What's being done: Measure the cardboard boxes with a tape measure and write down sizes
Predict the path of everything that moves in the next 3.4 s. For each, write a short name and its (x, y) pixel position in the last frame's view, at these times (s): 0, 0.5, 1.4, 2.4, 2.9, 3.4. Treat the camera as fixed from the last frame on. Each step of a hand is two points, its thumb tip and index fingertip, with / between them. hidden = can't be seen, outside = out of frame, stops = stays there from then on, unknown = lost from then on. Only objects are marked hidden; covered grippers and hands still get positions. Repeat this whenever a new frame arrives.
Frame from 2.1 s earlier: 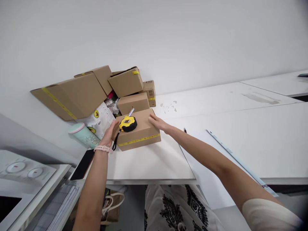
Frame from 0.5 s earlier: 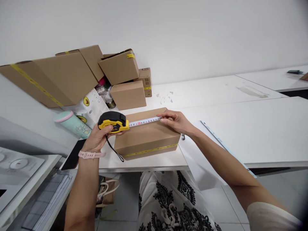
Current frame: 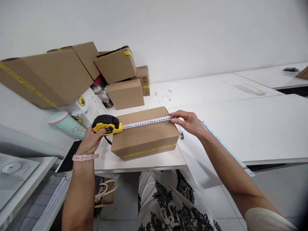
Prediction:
yellow and black tape measure: (107, 125) (104, 127) (95, 132) (91, 135) (80, 140) (131, 194)
left hand: (107, 128)/(109, 121) (104, 129)/(106, 123) (84, 134)/(92, 127) (81, 137)/(88, 130) (70, 145)/(80, 134) (143, 214)/(121, 177)
right hand: (172, 120)/(169, 116) (173, 121)/(170, 118) (169, 123)/(165, 124) (167, 123)/(164, 124) (171, 119)/(167, 119) (154, 100)/(155, 100)

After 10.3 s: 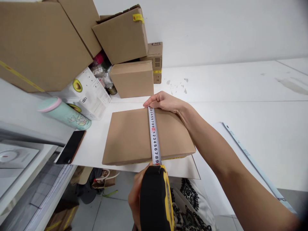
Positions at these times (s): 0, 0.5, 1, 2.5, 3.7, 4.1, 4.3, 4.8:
cardboard box with yellow tape: (147, 136) (147, 136) (148, 139) (159, 152) stops
yellow and black tape measure: (156, 199) (151, 218) hidden outside outside outside outside outside
right hand: (148, 107)/(145, 107) (157, 90)/(150, 84) (194, 159)/(183, 133) (155, 114)/(146, 111) (156, 113)/(148, 114) (188, 96)/(184, 92) (220, 116)/(219, 111) (272, 168)/(280, 163)

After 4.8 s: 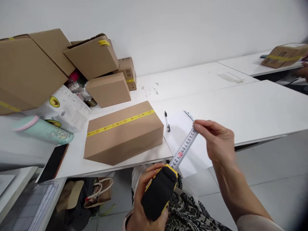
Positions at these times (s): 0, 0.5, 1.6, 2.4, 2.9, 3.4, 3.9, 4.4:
yellow and black tape measure: (159, 191) (156, 170) (147, 131) (143, 131) stops
black and white pen: (167, 121) (167, 121) (166, 114) (175, 116) (174, 110) (172, 111) (172, 113) (171, 114)
left hand: (168, 202)/(160, 173) (160, 175)/(155, 155) (146, 134)/(152, 128) (161, 141)/(161, 129) (176, 148)/(171, 130) (174, 146)/(172, 130) (174, 146)/(170, 129) (174, 144)/(168, 129)
right hand: (194, 126)/(197, 122) (173, 147)/(167, 145) (165, 113)/(164, 110) (160, 113)/(164, 118) (158, 115)/(162, 117) (158, 115)/(161, 118) (159, 118)/(163, 120) (158, 118)/(162, 120)

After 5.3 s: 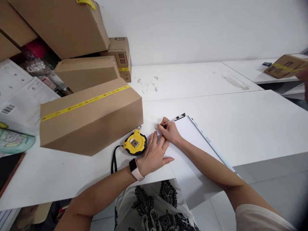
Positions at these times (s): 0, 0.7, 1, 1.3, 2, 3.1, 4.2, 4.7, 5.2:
black and white pen: (173, 120) (173, 120) (174, 119) (173, 120) (174, 119) (175, 119) (174, 119) (171, 128) (166, 132)
left hand: (173, 160)/(168, 139) (173, 159)/(168, 138) (173, 159)/(167, 140) (173, 159)/(167, 139) (173, 159)/(167, 140) (173, 159)/(168, 140) (173, 159)/(167, 140) (172, 158)/(167, 140) (147, 148)/(134, 133)
right hand: (158, 125)/(162, 127) (159, 125)/(162, 127) (159, 126)/(162, 127) (159, 125)/(162, 127) (160, 125)/(163, 127) (161, 125)/(165, 126) (161, 125)/(163, 127) (165, 119)/(161, 119) (166, 120)/(160, 114)

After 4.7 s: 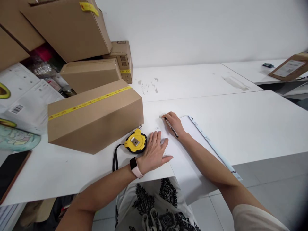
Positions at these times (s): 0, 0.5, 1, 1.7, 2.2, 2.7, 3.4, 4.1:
cardboard box with yellow tape: (95, 117) (95, 117) (95, 117) (113, 129) (128, 140) (122, 137) stops
yellow and black tape measure: (136, 142) (140, 140) (96, 170) (43, 193) (17, 192) (72, 201) outside (10, 155)
black and white pen: (170, 126) (165, 128) (165, 138) stops
left hand: (172, 156)/(167, 139) (147, 147)/(135, 131) (102, 184)/(78, 163) outside/(38, 166) unknown
right hand: (165, 119)/(161, 119) (166, 119)/(160, 114) (153, 123)/(147, 113) (151, 131)/(154, 114) (158, 126)/(163, 125) (92, 167)/(113, 167) (158, 118)/(168, 121) (149, 120)/(149, 116)

